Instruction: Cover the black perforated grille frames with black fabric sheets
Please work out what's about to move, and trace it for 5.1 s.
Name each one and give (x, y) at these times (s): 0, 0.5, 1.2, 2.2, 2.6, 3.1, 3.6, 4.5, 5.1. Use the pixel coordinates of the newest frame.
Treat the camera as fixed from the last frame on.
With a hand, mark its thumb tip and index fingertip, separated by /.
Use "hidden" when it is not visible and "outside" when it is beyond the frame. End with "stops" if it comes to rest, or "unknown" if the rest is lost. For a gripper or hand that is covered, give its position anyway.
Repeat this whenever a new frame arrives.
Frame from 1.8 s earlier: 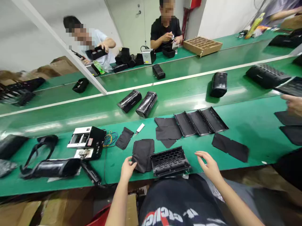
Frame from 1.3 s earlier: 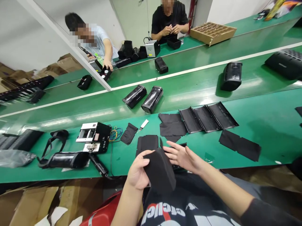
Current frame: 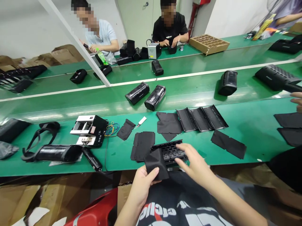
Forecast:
black fabric sheet: (156, 164) (162, 160) (168, 141) (173, 138) (171, 146) (188, 131) (193, 143) (166, 147) (168, 154)
left hand: (160, 169)/(160, 165) (166, 164)/(170, 163) (155, 142)/(158, 142) (164, 137)/(161, 130) (161, 139)/(165, 137) (145, 133)/(146, 132) (149, 139)/(138, 130) (147, 141)/(153, 136) (157, 152)/(154, 158)
right hand: (177, 160)/(175, 150) (166, 170)/(170, 167) (184, 134)/(181, 138) (185, 136)/(183, 138) (180, 141)/(182, 145) (203, 135)/(200, 137) (203, 138)/(202, 142) (181, 142)/(173, 136) (178, 152)/(183, 155)

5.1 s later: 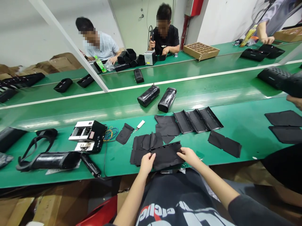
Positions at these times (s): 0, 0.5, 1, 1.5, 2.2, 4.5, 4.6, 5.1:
black fabric sheet: (167, 156) (168, 154) (169, 152) (175, 146) (181, 139) (225, 118) (226, 117) (218, 116)
black perforated grille frame: (167, 159) (167, 156) (168, 154) (172, 149) (177, 143) (225, 118) (226, 117) (218, 116)
black fabric sheet: (148, 142) (148, 142) (148, 142) (148, 142) (148, 142) (147, 142) (147, 143) (141, 145)
left hand: (156, 154)/(154, 161) (155, 155)/(156, 155) (155, 151)/(152, 149) (155, 145)/(152, 148) (158, 140)/(156, 141) (143, 148)/(140, 146) (144, 148)/(142, 146) (135, 146)/(143, 135)
right hand: (177, 154)/(182, 157) (181, 154)/(181, 156) (178, 147)/(181, 145) (181, 138)/(183, 140) (188, 136)/(189, 139) (228, 123)/(233, 123) (220, 125)/(223, 123) (161, 144)/(153, 141)

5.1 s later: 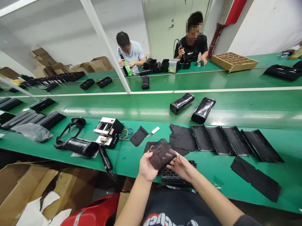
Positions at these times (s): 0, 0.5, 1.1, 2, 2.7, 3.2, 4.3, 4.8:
black fabric sheet: (162, 155) (165, 154) (190, 163) (182, 178) (178, 169) (180, 170) (188, 157) (192, 153)
black perforated grille frame: (177, 175) (177, 175) (177, 175) (177, 175) (178, 169) (179, 170) (186, 157) (191, 153)
left hand: (152, 152)/(161, 143) (147, 151)/(150, 135) (183, 167)/(183, 151) (174, 168)/(180, 168) (166, 166)/(164, 170) (164, 163)/(163, 161) (173, 151)/(168, 145) (179, 143)/(174, 137)
right hand: (178, 157)/(168, 150) (178, 158)/(177, 155) (189, 161)/(186, 153) (191, 176)/(187, 177) (190, 168)/(193, 172) (193, 163)/(194, 161) (213, 158)/(212, 156) (222, 156)/(222, 158)

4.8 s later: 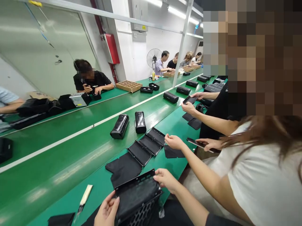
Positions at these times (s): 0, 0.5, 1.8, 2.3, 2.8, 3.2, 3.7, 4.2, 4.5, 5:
black fabric sheet: (137, 196) (129, 203) (164, 178) (161, 177) (158, 176) (162, 181) stops
black perforated grille frame: (137, 195) (127, 202) (163, 179) (160, 178) (157, 177) (162, 181) stops
black fabric sheet: (125, 171) (125, 171) (128, 175) (123, 175) (114, 191) outside outside outside (120, 187) (128, 174)
black fabric sheet: outside outside outside outside outside outside outside outside outside (112, 222)
left hand: (119, 199)/(115, 192) (103, 200)/(106, 194) (116, 187)/(112, 183) (118, 172)/(117, 170) (103, 192)/(107, 187) outside/(90, 219) outside outside outside/(92, 218) outside
right hand: (157, 170)/(159, 170) (147, 190)/(150, 190) (169, 193)/(173, 196) unknown

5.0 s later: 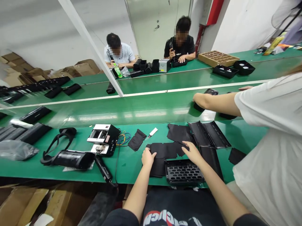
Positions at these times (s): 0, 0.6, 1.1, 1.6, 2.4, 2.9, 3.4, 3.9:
black fabric sheet: (163, 150) (160, 153) (163, 165) (175, 174) (171, 185) (171, 182) (171, 177) (194, 177)
black fabric sheet: hidden hidden hidden hidden hidden hidden (160, 178) (157, 163)
left hand: (155, 154)/(150, 150) (152, 151)/(152, 151) (152, 166)/(154, 162) (154, 178)/(156, 160) (176, 185)/(176, 176) (175, 192)/(178, 187) (162, 185)/(164, 183) (145, 158)/(146, 158)
right hand: (184, 148)/(182, 143) (179, 153)/(178, 149) (177, 161)/(167, 160) (195, 168)/(190, 157) (188, 198)/(183, 185) (174, 196)/(177, 197) (188, 184)/(187, 186) (214, 183)/(208, 180)

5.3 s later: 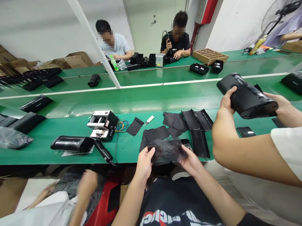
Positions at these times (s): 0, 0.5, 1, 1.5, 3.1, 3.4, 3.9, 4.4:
black fabric sheet: (166, 151) (175, 149) (174, 148) (174, 146) (170, 148) (172, 146) stops
black perforated grille frame: (182, 148) (182, 148) (176, 148) (177, 146) (172, 148) (174, 146) (173, 145) (174, 143)
left hand: (155, 149)/(156, 147) (167, 148)/(164, 151) (164, 149)/(162, 149) (97, 140)/(93, 133) (112, 155)/(116, 152) (113, 166)/(115, 160) (157, 147)/(151, 138) (157, 144)/(153, 137)
right hand: (182, 146)/(178, 145) (185, 148)/(188, 151) (188, 147)/(189, 147) (186, 147)/(189, 146) (185, 146)/(186, 147) (188, 145)/(187, 142) (187, 144)/(184, 142) (188, 146)/(186, 147)

